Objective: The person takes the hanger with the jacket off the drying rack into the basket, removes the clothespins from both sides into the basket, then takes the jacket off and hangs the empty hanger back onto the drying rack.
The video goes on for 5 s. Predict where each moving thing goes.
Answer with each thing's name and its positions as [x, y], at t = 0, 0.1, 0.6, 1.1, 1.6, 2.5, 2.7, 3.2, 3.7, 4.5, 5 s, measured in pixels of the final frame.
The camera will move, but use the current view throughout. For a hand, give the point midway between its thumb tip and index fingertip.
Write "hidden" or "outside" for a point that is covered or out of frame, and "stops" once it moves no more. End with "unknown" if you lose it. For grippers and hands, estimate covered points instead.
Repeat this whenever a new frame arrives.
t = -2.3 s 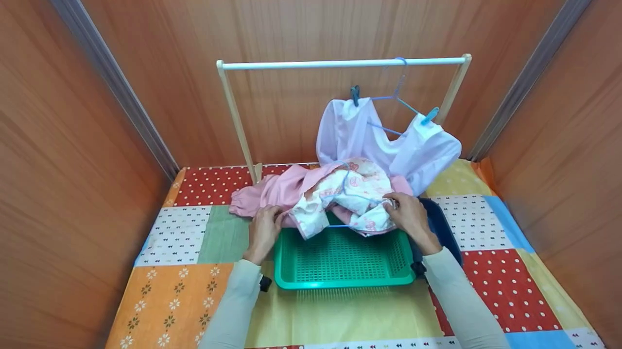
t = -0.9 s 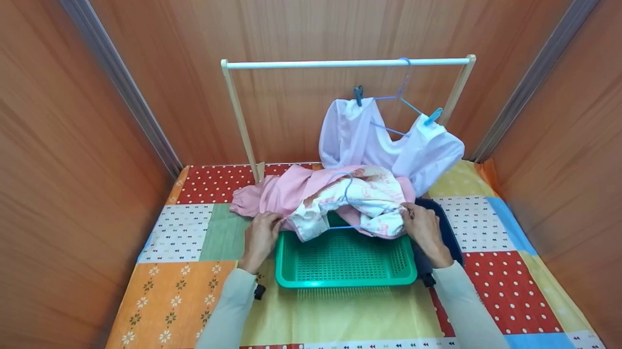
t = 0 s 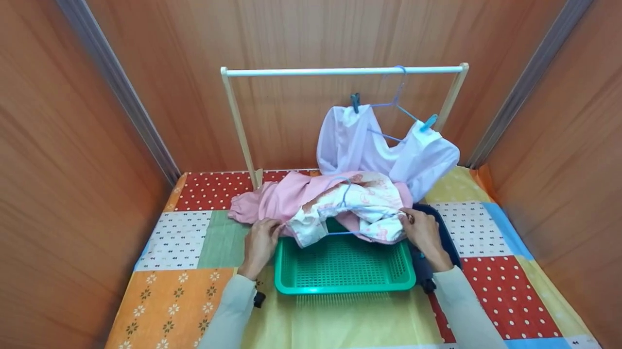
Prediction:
blue wire hanger: [345, 215] [345, 215] [345, 215] [345, 215] [341, 212] [339, 210] [338, 210] [334, 207] [329, 208] [332, 209] [334, 209]
right hand: [396, 212] [397, 212] [398, 214] [402, 212] [408, 209] [412, 204] [412, 205] [410, 203] [408, 207] [406, 207] [394, 215]

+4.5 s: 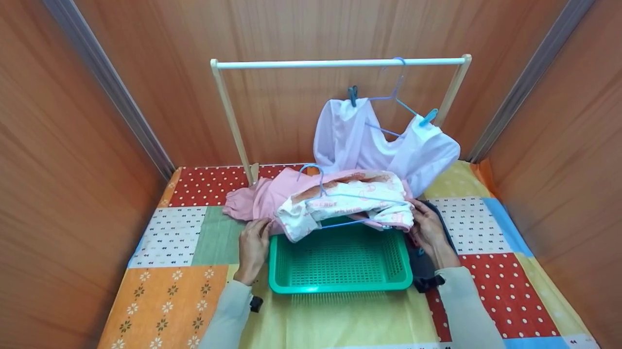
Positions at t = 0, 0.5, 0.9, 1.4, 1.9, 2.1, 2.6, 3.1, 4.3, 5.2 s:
blue wire hanger: [327, 208] [328, 210] [329, 207] [329, 208] [331, 210] [332, 210] [336, 211] [346, 210] [382, 200] [397, 177]
left hand: [267, 221] [269, 222] [271, 221] [271, 221] [272, 222] [272, 222] [272, 224] [271, 226] [274, 232] [275, 234]
right hand: [404, 204] [391, 212] [392, 213] [409, 203] [396, 203] [393, 203] [395, 203] [409, 202] [447, 196] [463, 186]

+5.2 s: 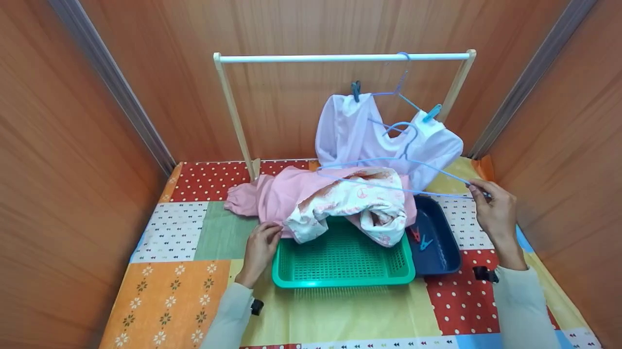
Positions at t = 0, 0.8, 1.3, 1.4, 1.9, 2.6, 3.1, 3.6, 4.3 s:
blue wire hanger: [400, 174] [386, 150] [373, 130] [370, 127] [354, 113] [326, 107] [315, 100] [307, 99] [293, 114]
right hand: [467, 183] [451, 168] [437, 154] [433, 152] [412, 139] [383, 129] [373, 120] [362, 119] [349, 129]

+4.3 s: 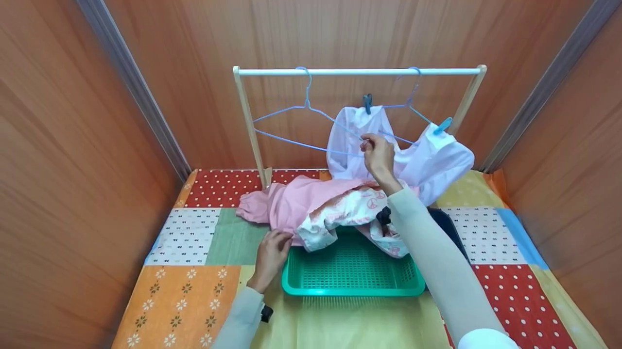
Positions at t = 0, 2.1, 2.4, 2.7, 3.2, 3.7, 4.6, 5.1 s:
left hand: [288, 238] [284, 236] [283, 233] [293, 231] [310, 251] [285, 229] [266, 219] [272, 219]
right hand: [360, 140] [403, 217] [400, 217] [388, 221] [364, 255] [388, 228] [401, 203] [397, 202]

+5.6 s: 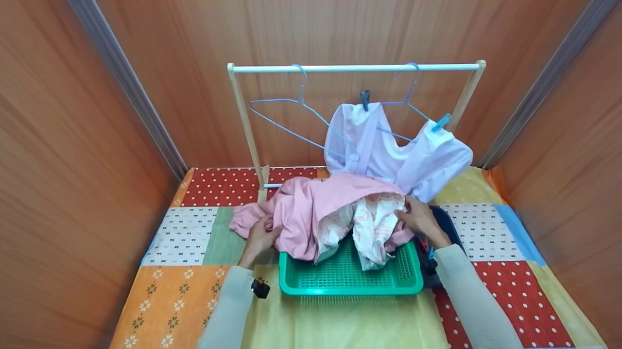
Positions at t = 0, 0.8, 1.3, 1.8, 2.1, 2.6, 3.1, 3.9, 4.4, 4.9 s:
pink jacket with floral lining: [327, 212] [327, 213] [327, 217] [327, 225] [328, 225] [330, 226] stops
left hand: [273, 221] [281, 210] [314, 229] [327, 261] [325, 263] [297, 238] [268, 239] [269, 238] [283, 223] [325, 242]
right hand: [393, 205] [391, 203] [359, 222] [351, 256] [352, 259] [360, 226] [350, 190] [348, 197] [353, 208] [352, 235]

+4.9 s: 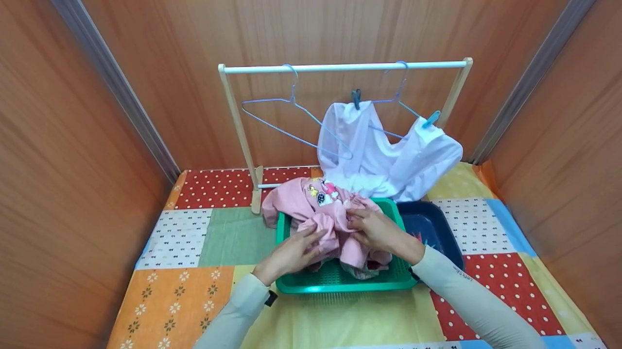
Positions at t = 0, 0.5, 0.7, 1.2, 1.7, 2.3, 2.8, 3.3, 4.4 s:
left hand: [320, 240] [322, 257] [321, 266] [307, 238] [290, 202] [274, 199] [264, 201] [268, 208] [291, 189]
right hand: [346, 232] [345, 254] [347, 259] [346, 239] [343, 204] [330, 187] [325, 190] [329, 189] [348, 200]

